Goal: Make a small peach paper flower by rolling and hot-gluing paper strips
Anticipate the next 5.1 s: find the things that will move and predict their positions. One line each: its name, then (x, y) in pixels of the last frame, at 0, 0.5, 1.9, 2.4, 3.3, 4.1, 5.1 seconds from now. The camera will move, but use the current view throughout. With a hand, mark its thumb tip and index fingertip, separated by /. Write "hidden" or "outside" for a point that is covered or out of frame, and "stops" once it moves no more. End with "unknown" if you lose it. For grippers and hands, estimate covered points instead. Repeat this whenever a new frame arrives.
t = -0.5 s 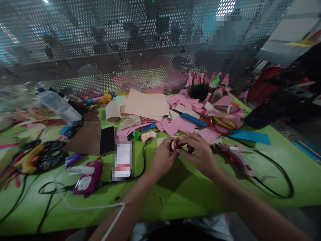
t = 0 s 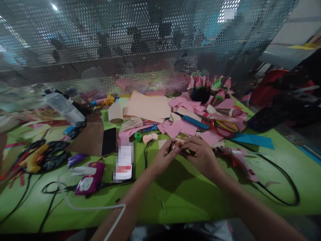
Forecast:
rolled peach paper flower: (177, 145) (177, 145) (180, 152) (181, 155) (177, 151) stops
left hand: (181, 148)/(181, 145) (180, 147)/(178, 146) (183, 157)/(179, 147) (183, 159)/(180, 150) (181, 156)/(179, 147) (182, 156)/(179, 146) (180, 155)/(176, 145)
right hand: (180, 150)/(178, 152) (181, 151)/(179, 153) (186, 150)/(186, 153) (189, 151)/(185, 152) (185, 156)/(180, 154) (187, 157)/(181, 150) (190, 154)/(176, 146)

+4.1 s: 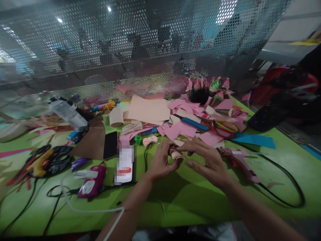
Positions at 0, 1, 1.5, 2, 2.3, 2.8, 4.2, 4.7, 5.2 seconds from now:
rolled peach paper flower: (176, 155) (174, 154) (172, 149) (178, 154) (179, 156) (179, 156) (176, 153) (173, 152) (173, 151)
pink hot glue gun: (238, 156) (238, 156) (238, 156) (242, 156) (255, 145) (224, 156) (211, 156) (211, 156) (209, 154)
left hand: (181, 158)/(177, 148) (178, 157)/(175, 147) (177, 154)/(175, 146) (182, 159)/(179, 152) (184, 162)/(181, 154) (185, 161)/(180, 154) (182, 157)/(179, 154) (180, 155)/(177, 151) (180, 153)/(176, 153)
right hand: (184, 159)/(178, 152) (188, 156)/(174, 148) (243, 160)/(242, 156) (246, 164)/(241, 158) (244, 163)/(239, 154) (217, 165)/(213, 165) (208, 164)/(211, 166) (207, 163)/(204, 164) (204, 161)/(202, 161)

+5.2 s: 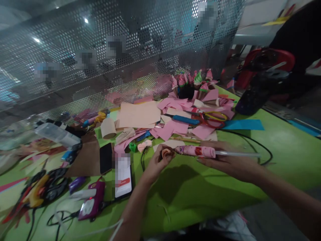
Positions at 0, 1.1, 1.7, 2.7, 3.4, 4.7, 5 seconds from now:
rolled peach paper flower: (167, 153) (167, 154) (167, 154) (165, 151) (170, 154) (173, 156) (173, 156)
pink hot glue gun: (198, 151) (196, 151) (195, 150) (214, 142) (230, 156) stops
left hand: (173, 154)/(171, 154) (174, 156)/(171, 154) (174, 155)/(171, 154) (171, 153)/(168, 153) (174, 158)/(168, 148) (177, 162)/(171, 149) (177, 161)/(171, 149)
right hand: (196, 159)/(196, 158) (196, 156)/(193, 156) (196, 157)/(191, 155) (209, 150)/(217, 156) (195, 157)/(196, 160) (177, 154)/(182, 157) (176, 154)/(179, 155)

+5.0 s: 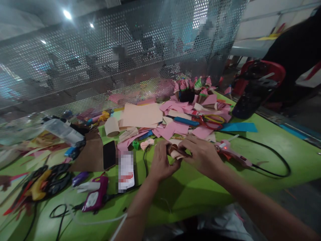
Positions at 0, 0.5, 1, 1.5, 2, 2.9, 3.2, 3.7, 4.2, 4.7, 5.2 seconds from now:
rolled peach paper flower: (175, 153) (175, 153) (177, 153) (177, 154) (178, 155) (179, 156) (178, 155) (173, 151) (172, 151) (174, 151) (172, 146)
left hand: (178, 157)/(173, 146) (178, 158)/(173, 147) (181, 159)/(176, 148) (181, 159)/(176, 150) (181, 159)/(177, 151) (183, 159)/(177, 152) (182, 159)/(176, 152) (180, 156)/(174, 149) (180, 158)/(174, 149) (182, 156)/(177, 147) (173, 147)/(176, 143)
right hand: (178, 150)/(180, 152) (179, 152)/(179, 152) (183, 146)/(181, 148) (182, 147)/(182, 151) (182, 145)/(183, 151) (182, 144)/(182, 150) (180, 145)/(182, 149) (177, 145)/(174, 145) (180, 147)/(179, 148) (175, 145)/(172, 145) (179, 142)/(178, 143)

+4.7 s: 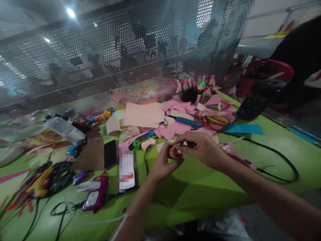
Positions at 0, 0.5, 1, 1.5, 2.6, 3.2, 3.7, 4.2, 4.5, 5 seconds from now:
rolled peach paper flower: (175, 152) (174, 147) (173, 148) (174, 151) (172, 152) (174, 154) (176, 156) (175, 155) (172, 151) (167, 149)
left hand: (184, 158)/(178, 148) (174, 148)/(178, 144) (175, 151)/(174, 146) (177, 156)/(173, 147) (177, 157)/(170, 145) (178, 159)/(170, 146) (181, 161)/(172, 146) (180, 161)/(173, 147) (175, 155)/(172, 146) (172, 151)/(168, 147)
right hand: (177, 146)/(173, 146) (181, 143)/(180, 144) (184, 152)/(177, 154) (185, 150)/(176, 150) (181, 150)/(178, 149) (181, 149)/(180, 152) (180, 150)/(182, 154) (184, 149)/(182, 153) (180, 147)/(180, 149) (175, 148)/(176, 150)

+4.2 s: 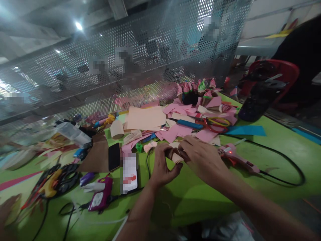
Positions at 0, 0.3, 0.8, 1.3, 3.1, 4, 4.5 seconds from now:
rolled peach paper flower: (176, 157) (173, 153) (168, 151) stops
pink hot glue gun: (231, 153) (231, 153) (231, 153) (231, 153) hidden (208, 139) (184, 140)
left hand: (181, 163)/(173, 149) (176, 157)/(172, 148) (173, 153)/(169, 150) (168, 152)/(168, 149) (163, 150)/(166, 147) stops
right hand: (185, 152)/(183, 156) (181, 150)/(180, 151) (176, 150)/(177, 152) (177, 151)/(177, 152) unknown

